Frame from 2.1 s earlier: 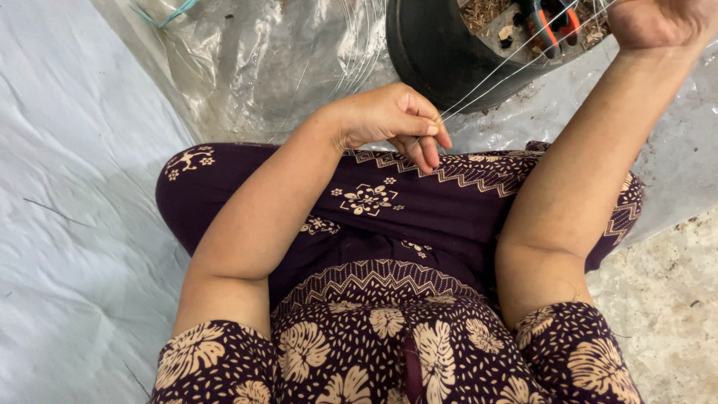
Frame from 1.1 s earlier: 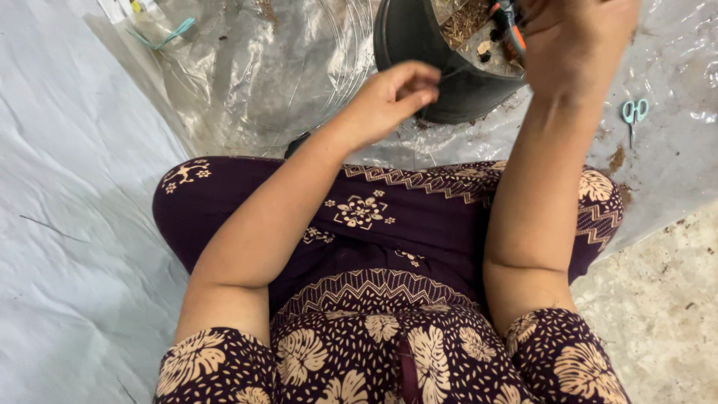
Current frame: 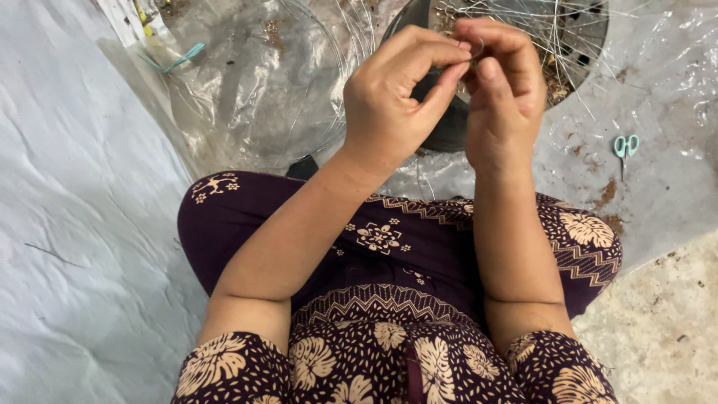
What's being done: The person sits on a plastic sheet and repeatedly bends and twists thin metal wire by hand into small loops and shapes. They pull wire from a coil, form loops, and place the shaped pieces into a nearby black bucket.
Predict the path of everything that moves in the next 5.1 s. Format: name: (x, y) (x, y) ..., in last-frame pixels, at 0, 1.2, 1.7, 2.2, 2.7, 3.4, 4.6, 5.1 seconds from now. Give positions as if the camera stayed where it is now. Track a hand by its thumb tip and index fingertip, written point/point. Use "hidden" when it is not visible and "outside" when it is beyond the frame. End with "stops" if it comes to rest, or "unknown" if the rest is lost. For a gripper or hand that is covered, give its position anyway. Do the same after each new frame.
thin silver wire piece: (473, 52) (431, 53) (451, 37) (451, 65) (444, 73) (444, 89) (443, 100) (441, 129)
left hand: (464, 67)/(463, 58) (427, 33)/(422, 27) (446, 29)/(438, 23) (446, 58)/(443, 54) (442, 67)/(433, 42) (441, 90)/(437, 85) (435, 105)/(429, 105) (434, 136)/(429, 132)
right hand: (484, 68)/(477, 45) (425, 69)/(436, 61) (455, 45)/(457, 49) (444, 67)/(445, 74) (447, 70)/(448, 80) (462, 94)/(459, 92) (446, 108)/(456, 86) (444, 139)/(450, 97)

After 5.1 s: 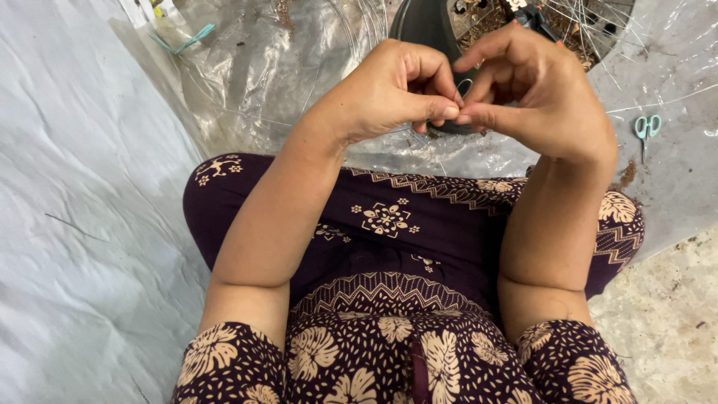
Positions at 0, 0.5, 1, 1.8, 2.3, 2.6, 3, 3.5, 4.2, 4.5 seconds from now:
thin silver wire piece: (462, 99) (464, 69) (469, 67) (461, 66) (457, 68) (459, 76) (472, 75) stops
left hand: (454, 107)/(449, 103) (465, 87)/(448, 90) (469, 81)/(454, 86) (458, 75)/(444, 79) (454, 78)/(448, 58) (458, 84)/(459, 46) (468, 90)/(486, 39) (465, 80)/(465, 46) (444, 76)/(448, 76) (445, 80)/(447, 79)
right hand: (465, 109)/(472, 65) (469, 60)/(481, 45) (480, 59)/(488, 63) (474, 64)/(481, 50) (471, 82)/(476, 77) (471, 89)/(480, 81) (485, 81)/(500, 70) (485, 70)/(500, 34) (485, 78)/(489, 40) (481, 82)/(489, 40)

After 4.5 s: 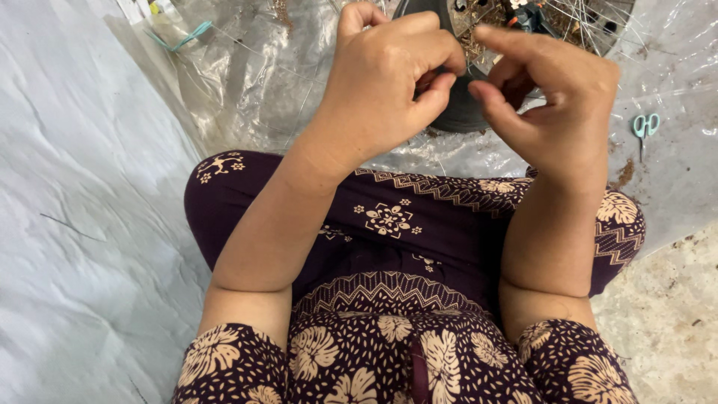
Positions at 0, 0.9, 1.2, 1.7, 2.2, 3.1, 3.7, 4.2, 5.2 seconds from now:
thin silver wire piece: (471, 70) (456, 89) (455, 87) (458, 79) (456, 58) (446, 31) (449, 34) (457, 37) (458, 36)
left hand: (445, 79)/(448, 78) (443, 100)/(436, 101) (443, 97)/(437, 100) (444, 85)/(441, 84) (446, 55)/(444, 53) (444, 34)/(450, 32) (446, 49)/(449, 40) (458, 43)/(459, 33) (449, 41)/(461, 29)
right hand: (481, 82)/(490, 40) (477, 100)/(471, 98) (471, 101)/(465, 96) (482, 96)/(474, 90) (475, 72)/(475, 66) (452, 65)/(448, 43) (458, 61)/(458, 50) (459, 54)/(470, 40) (483, 47)/(488, 52)

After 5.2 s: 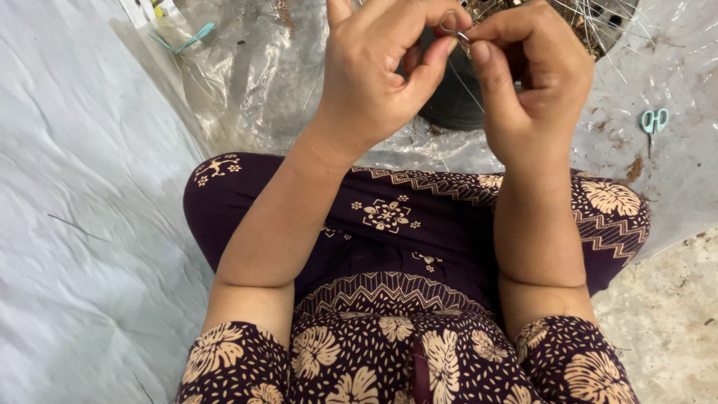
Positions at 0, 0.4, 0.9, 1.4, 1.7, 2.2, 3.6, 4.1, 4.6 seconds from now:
thin silver wire piece: (457, 33) (456, 44) (436, 54) (445, 38) (441, 30) (431, 16) hidden (412, 57) (453, 22)
left hand: (447, 38)/(459, 25) (452, 27)/(452, 32) (437, 48)/(435, 48) (447, 43)/(443, 23) (440, 37)/(432, 34) outside unknown
right hand: (482, 43)/(488, 48) (462, 50)/(475, 24) (445, 60)/(456, 48) (455, 40)/(471, 36) (454, 32)/(474, 35) (507, 46)/(504, 34) (471, 65)/(437, 42) (426, 97)/(389, 113) (469, 71)/(479, 23)

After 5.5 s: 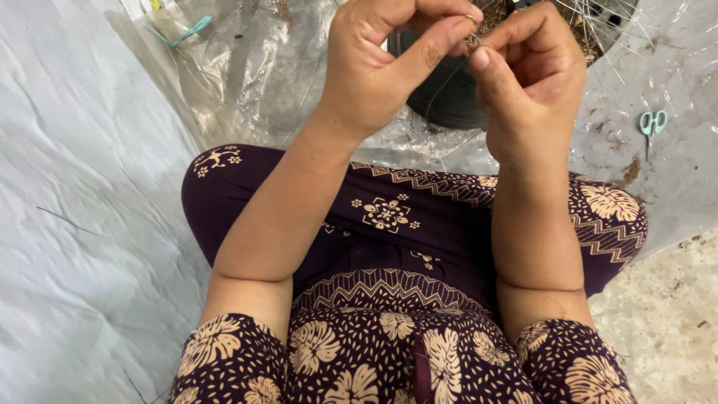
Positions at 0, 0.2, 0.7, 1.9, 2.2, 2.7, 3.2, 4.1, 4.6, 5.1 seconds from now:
thin silver wire piece: (471, 45) (465, 51) (469, 54) (467, 48) (463, 40) (464, 34) (467, 42) (465, 40) (465, 40) (477, 28)
left hand: (462, 26)/(466, 17) (465, 26)/(464, 22) (471, 39)/(456, 45) (461, 34)/(462, 33) (461, 37)/(461, 32) (465, 41)/(464, 37) (468, 54)/(470, 49) (473, 38)/(470, 43) (469, 33)/(455, 30) (471, 36)/(463, 39)
right hand: (479, 46)/(497, 49) (463, 62)/(484, 65) (444, 67)/(463, 78) (485, 50)/(484, 52) (475, 62)/(477, 71) (467, 61)/(457, 44) (463, 66)/(472, 58) (466, 62)/(482, 57) (457, 43)/(462, 50) (488, 24)/(481, 31)

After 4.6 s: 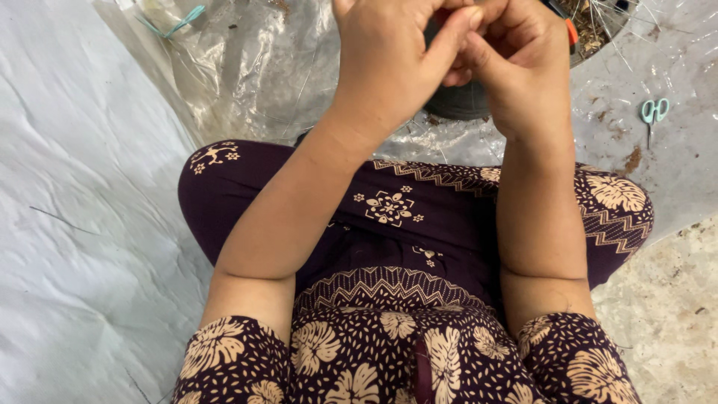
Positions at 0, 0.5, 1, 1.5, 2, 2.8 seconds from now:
thin silver wire piece: (471, 27) (484, 14) (474, 12) (466, 30) stops
left hand: (476, 19)/(461, 17) (478, 23)/(470, 26) (482, 18)/(471, 5) (450, 1)/(451, 4) (468, 1)/outside (468, 25)/(464, 25)
right hand: (463, 30)/(467, 37) (495, 9)/(488, 17) (488, 15)/(488, 29) (481, 15)/(487, 27) (486, 43)/(489, 44) (486, 51)/(488, 51)

